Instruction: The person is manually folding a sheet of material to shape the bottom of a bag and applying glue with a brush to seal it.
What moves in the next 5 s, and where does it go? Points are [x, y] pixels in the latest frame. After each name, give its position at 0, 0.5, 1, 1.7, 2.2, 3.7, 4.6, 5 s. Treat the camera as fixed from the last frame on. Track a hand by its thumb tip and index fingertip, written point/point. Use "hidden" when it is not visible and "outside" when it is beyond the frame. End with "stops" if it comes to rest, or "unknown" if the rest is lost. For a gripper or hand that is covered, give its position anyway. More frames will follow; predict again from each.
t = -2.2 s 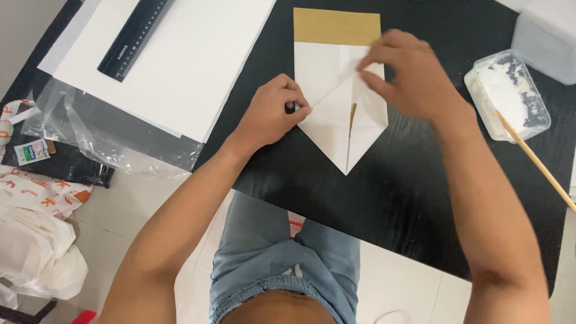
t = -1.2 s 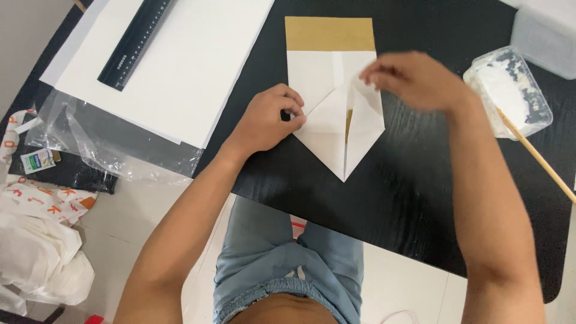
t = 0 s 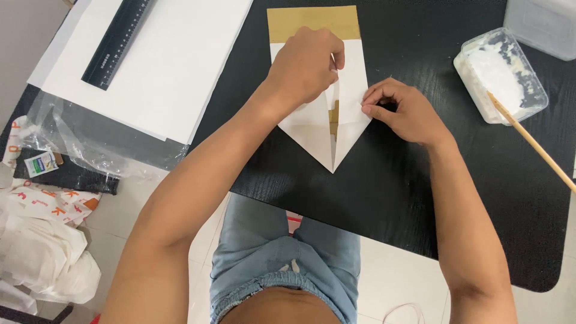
white paper bag with brown top band: [324, 95] [323, 96] [324, 93] [321, 87] [321, 83] [320, 79] [324, 90] [325, 90]
left hand: [327, 69]/[335, 73] [328, 61]/[338, 71] [360, 98]/[348, 95] [351, 105]/[351, 80] [338, 83]/[335, 52] [292, 102]/[295, 94] [326, 76]/[338, 71] [320, 84]/[347, 71]

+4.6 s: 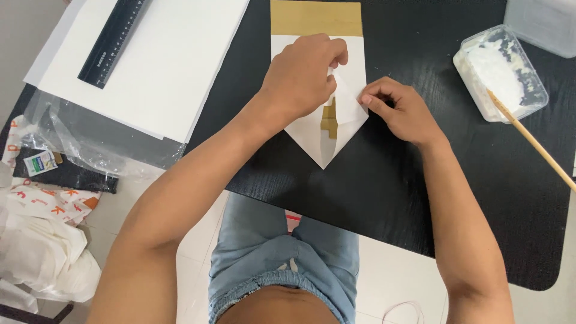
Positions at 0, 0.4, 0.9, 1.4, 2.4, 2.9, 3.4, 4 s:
white paper bag with brown top band: [322, 88] [323, 88] [322, 88] [322, 87] [319, 75] stops
left hand: [324, 74]/[337, 69] [318, 82]/[346, 69] [319, 68]/[340, 65] [335, 71]/[339, 77] [281, 104]/[285, 96] [280, 103]/[287, 101] stops
right hand: [363, 98]/[360, 104] [367, 95]/[359, 103] [364, 96]/[360, 104] [363, 98]/[360, 103] [359, 108]/[359, 100] [355, 108]/[356, 101] [356, 108]/[356, 100] [359, 105]/[359, 98]

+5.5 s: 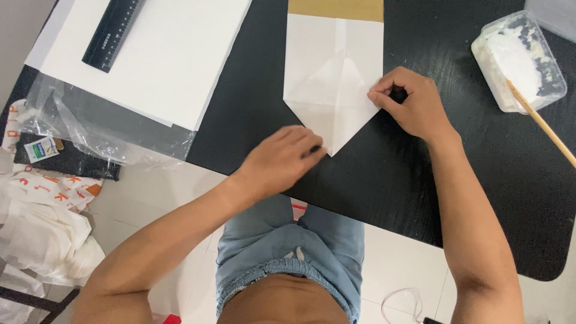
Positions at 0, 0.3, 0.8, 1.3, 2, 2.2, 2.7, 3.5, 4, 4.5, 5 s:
white paper bag with brown top band: [334, 61] [333, 62] [336, 64] [335, 63] [331, 65] [334, 73] [333, 68] stops
left hand: [310, 154]/[321, 156] [315, 162]/[324, 159] [298, 89]/[301, 82] [298, 86]/[302, 89] [299, 88]/[295, 87] [299, 89]/[295, 88] stops
right hand: [371, 95]/[373, 91] [370, 95]/[372, 92] [385, 110]/[373, 102] [374, 155]/[341, 144] [335, 61]/[330, 64] [302, 80]/[314, 84] [318, 68]/[331, 69] [339, 47]/[348, 48] [353, 56]/[357, 53] [347, 53]/[349, 55] [346, 59]/[349, 58]

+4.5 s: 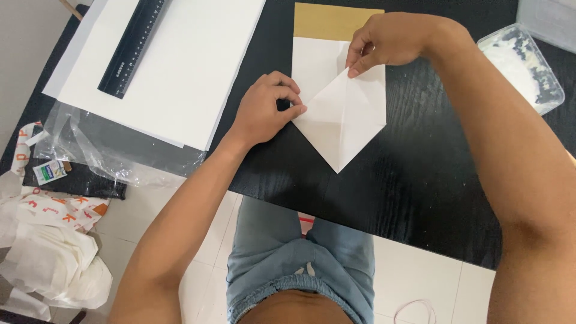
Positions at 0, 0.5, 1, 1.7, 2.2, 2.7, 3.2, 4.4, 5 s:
left hand: [305, 106]/[301, 110] [305, 106]/[300, 109] [303, 106]/[301, 109] [311, 101]/[308, 98] [313, 97]/[310, 92] [307, 136]/[309, 125] [310, 141]/[314, 122] [314, 147]/[321, 128] [310, 146]/[321, 130]
right hand: [350, 71]/[351, 72] [349, 76]/[352, 75] [373, 97]/[370, 96] [364, 101]/[366, 97] [362, 99]/[364, 94] [363, 105]/[369, 95] [366, 146]/[352, 133] [358, 173]/[337, 163] [357, 173]/[330, 163]

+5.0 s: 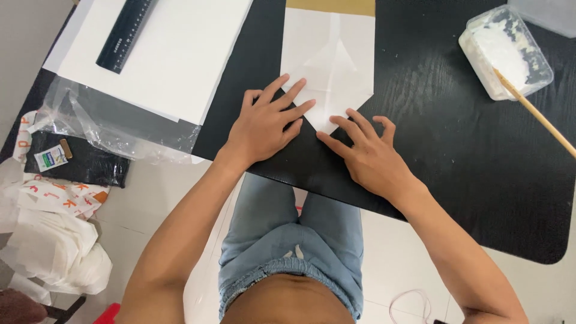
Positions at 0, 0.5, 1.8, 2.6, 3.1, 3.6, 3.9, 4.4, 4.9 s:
left hand: [301, 120]/[312, 106] [299, 117]/[311, 104] [319, 63]/[327, 55] [342, 61]/[347, 57] [345, 63]/[348, 50] [315, 64]/[320, 62] [325, 61]/[332, 59] [329, 64]/[337, 58] [308, 63]/[314, 61]
right hand: [347, 148]/[321, 138] [364, 111]/[349, 99] [349, 65]/[350, 61] [349, 65]/[349, 62] [349, 65]/[349, 61] [349, 64]/[349, 61] [349, 65]/[349, 61] [349, 64]/[348, 61] [354, 67]/[346, 62]

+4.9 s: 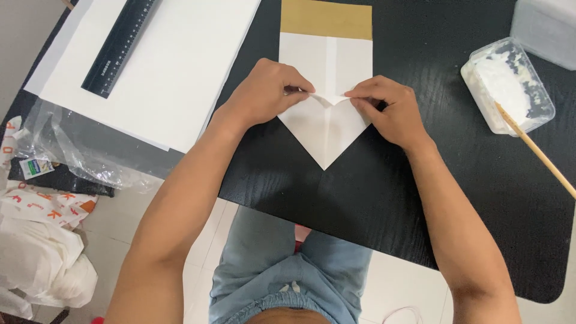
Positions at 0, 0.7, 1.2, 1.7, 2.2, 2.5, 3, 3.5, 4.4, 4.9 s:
left hand: [306, 94]/[313, 92] [301, 97]/[307, 90] [304, 93]/[312, 94] [304, 102]/[310, 104] [305, 102]/[313, 91] [305, 105]/[313, 103] [305, 108]/[309, 109] [307, 103]/[308, 110] [310, 106]/[313, 115] [308, 103]/[313, 112]
right hand: [354, 100]/[346, 95] [357, 100]/[353, 94] [357, 99]/[349, 97] [357, 103]/[347, 103] [360, 102]/[347, 98] [357, 104]/[346, 104] [356, 108]/[349, 105] [359, 114]/[348, 109] [340, 126]/[325, 124] [338, 131]/[329, 133]

